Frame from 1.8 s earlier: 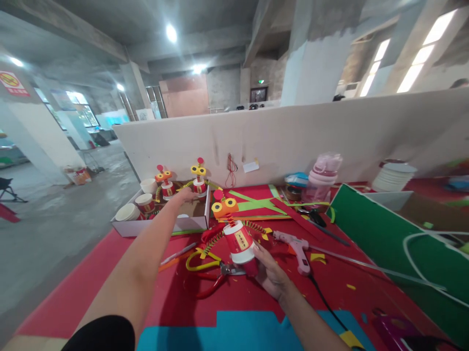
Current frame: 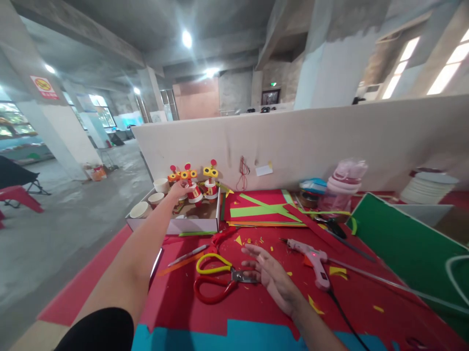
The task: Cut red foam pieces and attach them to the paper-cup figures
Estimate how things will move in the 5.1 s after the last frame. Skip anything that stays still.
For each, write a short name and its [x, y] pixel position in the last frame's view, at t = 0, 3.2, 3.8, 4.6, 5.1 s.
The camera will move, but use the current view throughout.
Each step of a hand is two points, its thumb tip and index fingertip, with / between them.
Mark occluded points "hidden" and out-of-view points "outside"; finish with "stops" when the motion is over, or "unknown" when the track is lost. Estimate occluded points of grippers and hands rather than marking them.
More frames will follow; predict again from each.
orange-headed paper-cup figure with spring arms: [175, 179] [175, 179] [181, 187] [181, 181] [181, 181]
left hand: [197, 191]/[190, 186] [187, 178]/[188, 175] [185, 182]/[188, 173] [198, 185]/[201, 176] [196, 184]/[199, 174]
right hand: [258, 255]/[248, 247] [249, 261]/[242, 260] stops

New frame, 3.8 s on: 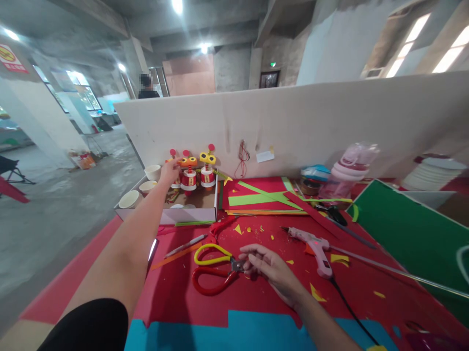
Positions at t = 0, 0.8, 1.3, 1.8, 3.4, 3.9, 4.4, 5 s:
orange-headed paper-cup figure with spring arms: [189, 177] [191, 178] [191, 179] [191, 178] [200, 188] stops
orange-headed paper-cup figure with spring arms: [174, 174] [174, 168] [174, 168] hidden [177, 176] [180, 179] [185, 183] [180, 188]
left hand: [179, 169]/[182, 159] [194, 172]/[196, 163] [191, 171]/[194, 160] [192, 176]/[191, 161] [179, 175]/[172, 171] unknown
right hand: [250, 254]/[243, 252] [250, 255]/[242, 253] [250, 255]/[243, 252] [251, 257]/[243, 253] [249, 251]/[242, 251] [250, 251]/[243, 252] [251, 252]/[243, 252] [259, 257]/[249, 247]

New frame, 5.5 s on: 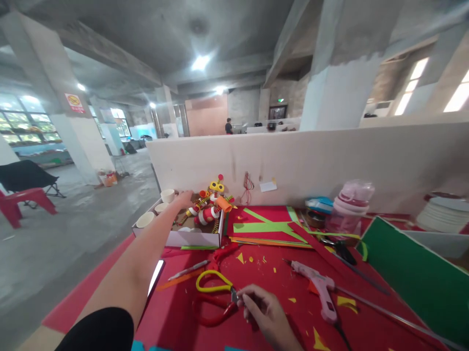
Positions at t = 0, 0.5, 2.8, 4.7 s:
orange-headed paper-cup figure with spring arms: [210, 214] [210, 214] [210, 214] [194, 198]
orange-headed paper-cup figure with spring arms: [196, 207] [198, 200] [184, 199] [183, 199]
left hand: [195, 205]/[194, 194] [201, 207]/[201, 198] [180, 204]/[179, 195] [194, 201]/[191, 193]
right hand: [243, 293]/[237, 297] [226, 263]/[225, 270] [196, 200]/[193, 200] [237, 281]/[230, 278]

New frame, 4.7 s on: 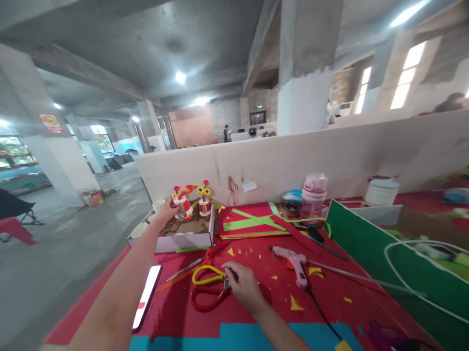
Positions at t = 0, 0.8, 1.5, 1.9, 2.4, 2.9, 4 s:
orange-headed paper-cup figure with spring arms: [185, 205] [202, 246] [217, 276] [217, 288] [215, 277] [210, 280] [194, 209]
left hand: [184, 207]/[181, 200] [194, 247]/[207, 242] [184, 242]/[200, 238] [195, 250]/[206, 243] [203, 252]/[204, 255] unknown
right hand: [227, 269]/[221, 269] [205, 242]/[207, 234] [214, 275]/[212, 263] [213, 288]/[213, 275] [213, 284]/[213, 263] [211, 288]/[209, 264] [189, 212]/[194, 207]

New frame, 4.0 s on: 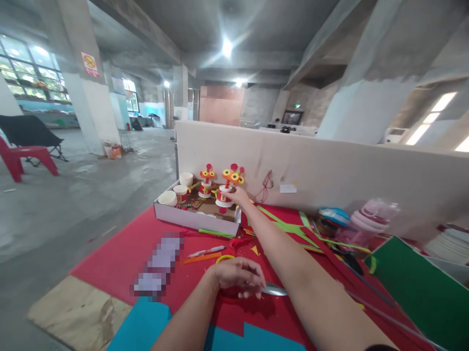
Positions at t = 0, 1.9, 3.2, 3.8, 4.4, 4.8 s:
orange-headed paper-cup figure with spring arms: [226, 193] [220, 195] [218, 195] [214, 192] stops
right hand: [220, 194]/[226, 190] [220, 185]/[229, 178] [224, 181]/[224, 173] [222, 182]/[223, 179] [208, 191]/[209, 187] [214, 192]/[215, 189]

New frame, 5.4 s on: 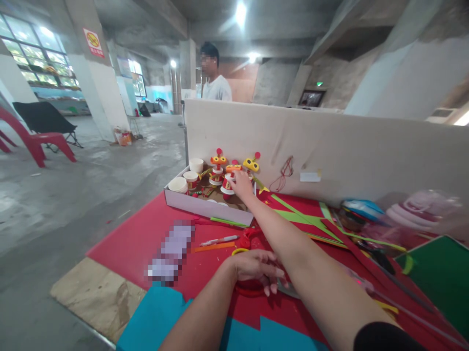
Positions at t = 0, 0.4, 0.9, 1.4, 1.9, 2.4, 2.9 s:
left hand: [285, 277]/[289, 278] [284, 277]/[290, 276] [283, 277]/[289, 274] [284, 278]/[290, 274] [298, 275]/[296, 274] [297, 265]/[291, 267] [293, 262]/[288, 266]
right hand: [230, 179]/[231, 174] [230, 179]/[231, 171] [231, 179]/[233, 171] [261, 181]/[260, 175] [317, 265]/[304, 255] [300, 266]/[288, 258] [297, 265]/[288, 257]

